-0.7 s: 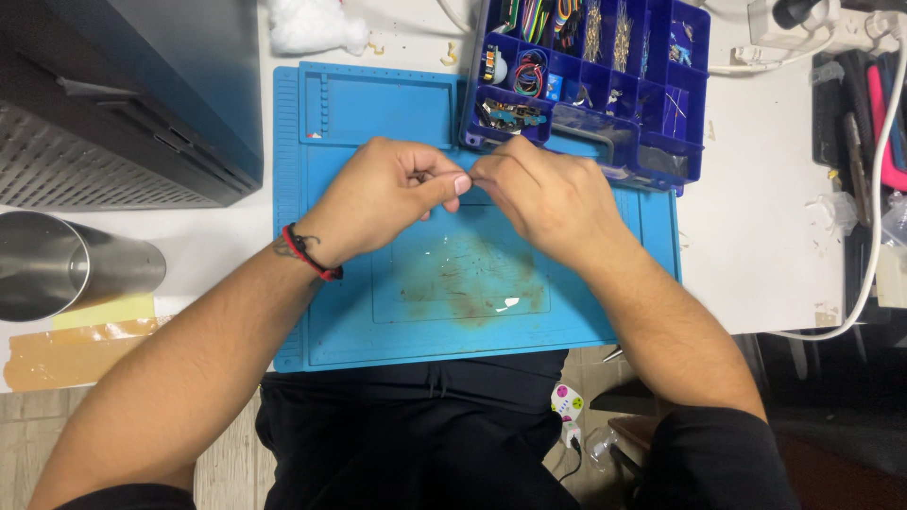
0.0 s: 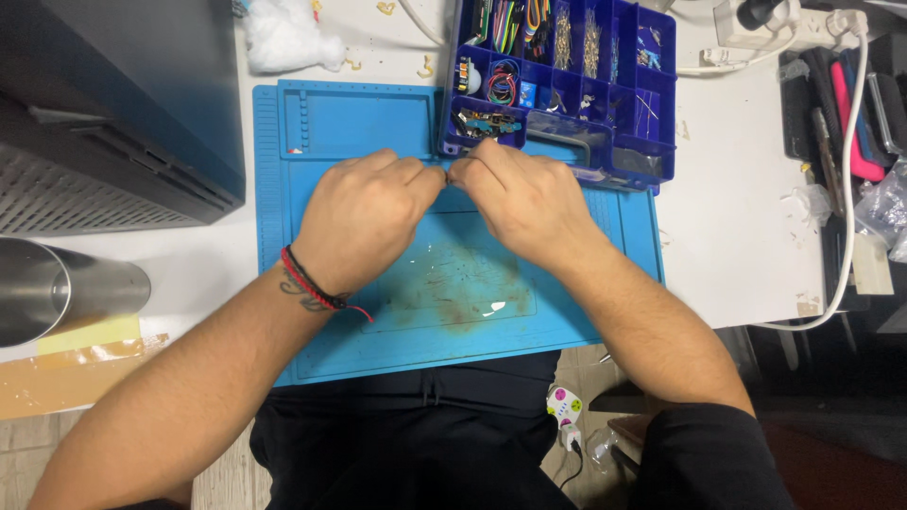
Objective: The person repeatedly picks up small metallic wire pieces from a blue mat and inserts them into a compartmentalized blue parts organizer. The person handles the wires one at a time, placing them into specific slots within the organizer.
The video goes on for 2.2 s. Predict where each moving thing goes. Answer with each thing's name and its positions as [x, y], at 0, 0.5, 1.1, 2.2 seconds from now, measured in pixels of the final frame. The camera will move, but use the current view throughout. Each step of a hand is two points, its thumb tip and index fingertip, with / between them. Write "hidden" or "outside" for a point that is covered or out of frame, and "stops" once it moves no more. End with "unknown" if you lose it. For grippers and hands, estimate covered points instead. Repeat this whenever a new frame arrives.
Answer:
small metallic wire piece: [448, 176] [582, 21] hidden hidden
left hand: [420, 178]/[433, 184] [438, 182]/[421, 181] [387, 162]/[437, 101] [160, 423]/[269, 228]
right hand: [461, 171]/[464, 176] [595, 42]/[593, 31] [524, 264]/[525, 228] [731, 336]/[664, 221]

